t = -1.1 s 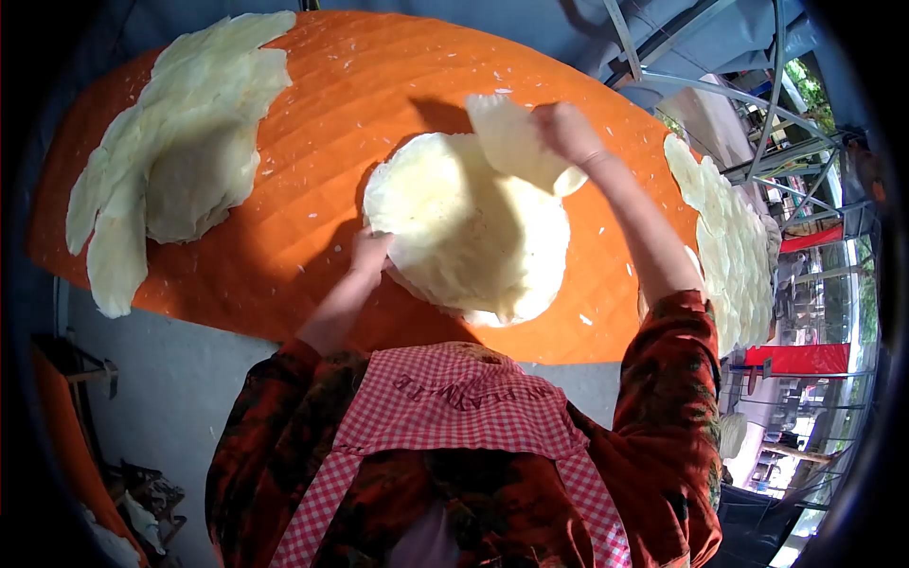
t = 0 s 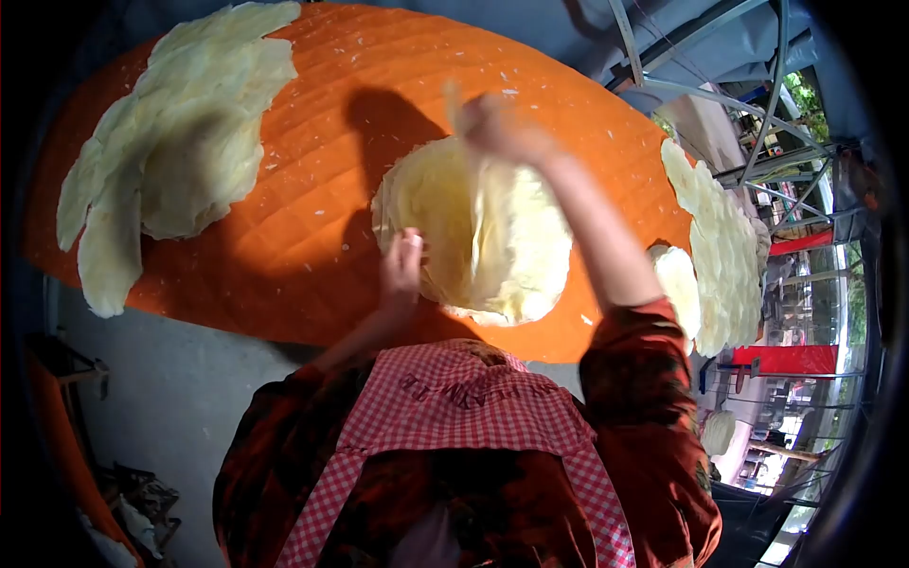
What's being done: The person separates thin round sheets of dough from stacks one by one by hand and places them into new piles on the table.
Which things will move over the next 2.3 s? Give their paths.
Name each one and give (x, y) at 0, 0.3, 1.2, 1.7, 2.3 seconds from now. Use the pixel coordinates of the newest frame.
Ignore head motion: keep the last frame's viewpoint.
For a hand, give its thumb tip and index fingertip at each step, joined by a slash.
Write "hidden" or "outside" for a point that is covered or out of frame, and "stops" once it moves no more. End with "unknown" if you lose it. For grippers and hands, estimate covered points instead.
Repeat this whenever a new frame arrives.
thin round dough sheet: (480, 192) (494, 155) (483, 214) (487, 209) (507, 203)
left hand: (420, 239)/(423, 238) (390, 202)/(416, 190) (414, 238)/(411, 235) (425, 250)/(411, 236) (422, 213)/(420, 207)
right hand: (467, 140)/(468, 132) (582, 94)/(576, 82) (467, 275)/(469, 249) (475, 281)/(472, 269) (543, 232)/(540, 232)

